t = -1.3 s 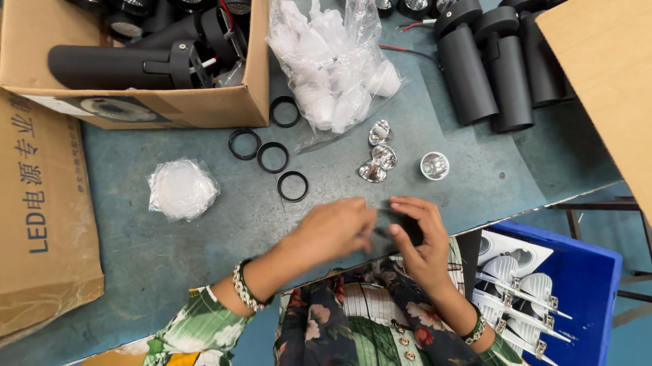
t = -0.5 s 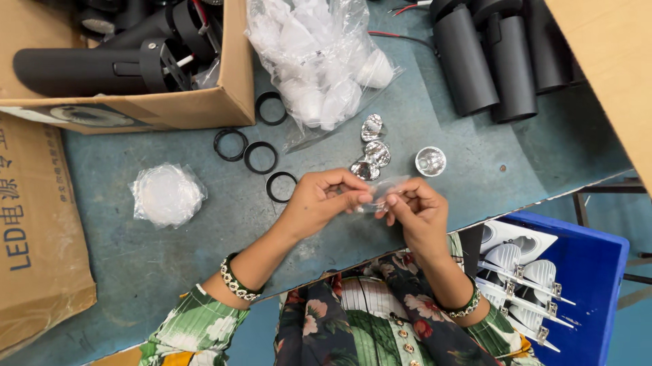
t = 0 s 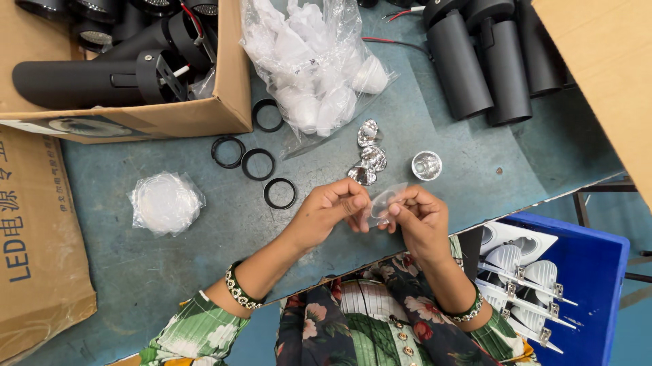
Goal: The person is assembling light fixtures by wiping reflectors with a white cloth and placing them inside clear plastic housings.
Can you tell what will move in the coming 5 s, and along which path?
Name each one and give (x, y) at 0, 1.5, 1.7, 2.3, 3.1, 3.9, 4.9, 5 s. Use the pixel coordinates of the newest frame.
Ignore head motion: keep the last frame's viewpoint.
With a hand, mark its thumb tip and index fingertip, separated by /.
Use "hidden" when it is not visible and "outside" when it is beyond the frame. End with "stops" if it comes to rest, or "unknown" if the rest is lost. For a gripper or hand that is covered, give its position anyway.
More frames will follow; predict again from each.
small clear plastic wrapper: (380, 204) (388, 203) (391, 200) (389, 201) (381, 200) (367, 206) (371, 204) (371, 208)
left hand: (360, 197)/(366, 207) (375, 215)/(374, 206) (375, 212)/(371, 202) (378, 219)/(373, 213) (358, 190)/(360, 192) (363, 197)/(363, 185) (369, 205)/(371, 205) (370, 207)/(373, 206)
right hand: (396, 207)/(393, 202) (390, 207)/(403, 186) (389, 211)/(403, 202) (388, 213)/(391, 212) (415, 203)/(414, 204) (368, 228)/(386, 193) (374, 225)/(385, 191) (377, 225)/(384, 192)

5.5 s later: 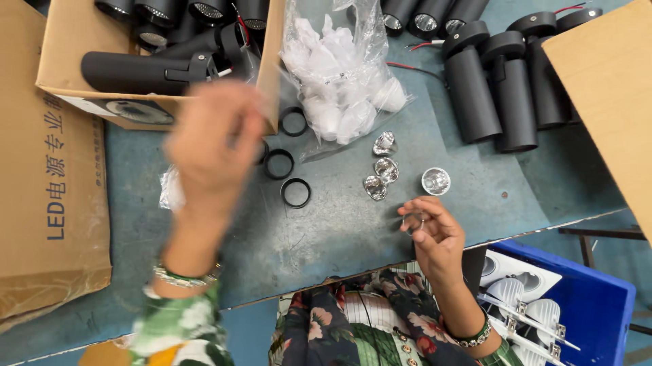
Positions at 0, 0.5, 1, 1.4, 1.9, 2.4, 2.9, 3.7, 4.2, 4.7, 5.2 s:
clear round lens disc: (413, 222) (418, 226) (422, 229) (405, 215) (412, 230) (408, 233) (403, 231) (397, 226) (399, 226) (397, 222) (400, 220)
silver reflector cup: (375, 187) (375, 187) (375, 187) (374, 193) (387, 224) (399, 239) (402, 240) (397, 234) (399, 237) (399, 230) (401, 227)
left hand: (254, 106)/(254, 100) (227, 98)/(240, 95) (252, 12)/outside (396, 183)/(378, 174) (383, 211)/(394, 204) (391, 225)/(403, 218) (393, 232)/(405, 218) (389, 226)/(404, 207) (393, 232)/(401, 212) (390, 222)/(397, 207) (391, 224)/(398, 204)
right hand: (417, 234)/(417, 204) (410, 238)/(413, 208) (419, 241)/(417, 209) (410, 227)/(408, 204) (405, 245)/(419, 214) (394, 248)/(413, 218) (392, 243)/(411, 216) (408, 231)/(402, 208) (409, 231)/(400, 213) (406, 236)/(401, 208) (404, 232)/(405, 208)

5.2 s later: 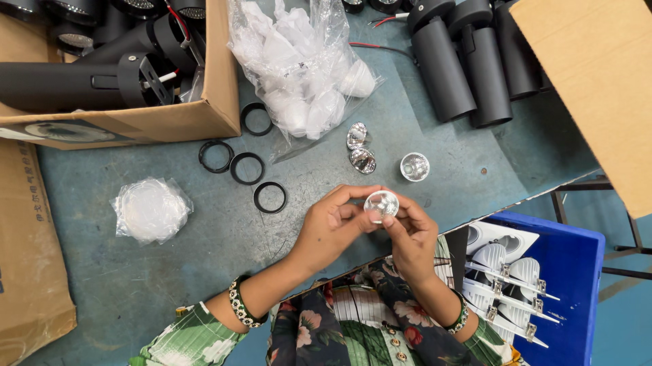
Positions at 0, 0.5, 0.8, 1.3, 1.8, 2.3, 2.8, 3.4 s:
clear round lens disc: (381, 206) (377, 207) (379, 211) (356, 191) (359, 193) (358, 191) (375, 195) (384, 202)
silver reflector cup: (381, 206) (377, 207) (379, 211) (356, 191) (359, 194) (358, 191) (374, 196) (384, 203)
black cylindrical spotlight housing: (442, 64) (442, 64) (442, 64) (442, 64) (442, 64) (442, 64) (456, 56) (591, 49)
left hand: (372, 214)/(377, 191) (373, 219)/(380, 191) (370, 211)/(382, 193) (352, 193)/(360, 175) (370, 210)/(365, 182) (371, 208)/(366, 179) (388, 213)/(386, 179) (391, 221)/(391, 186)
right hand: (386, 218)/(384, 192) (388, 217)/(385, 190) (387, 212)/(382, 198) (434, 252)/(422, 242) outside/(461, 358) (470, 103)/(479, 104) (454, 61)/(433, 59) (559, 68)/outside

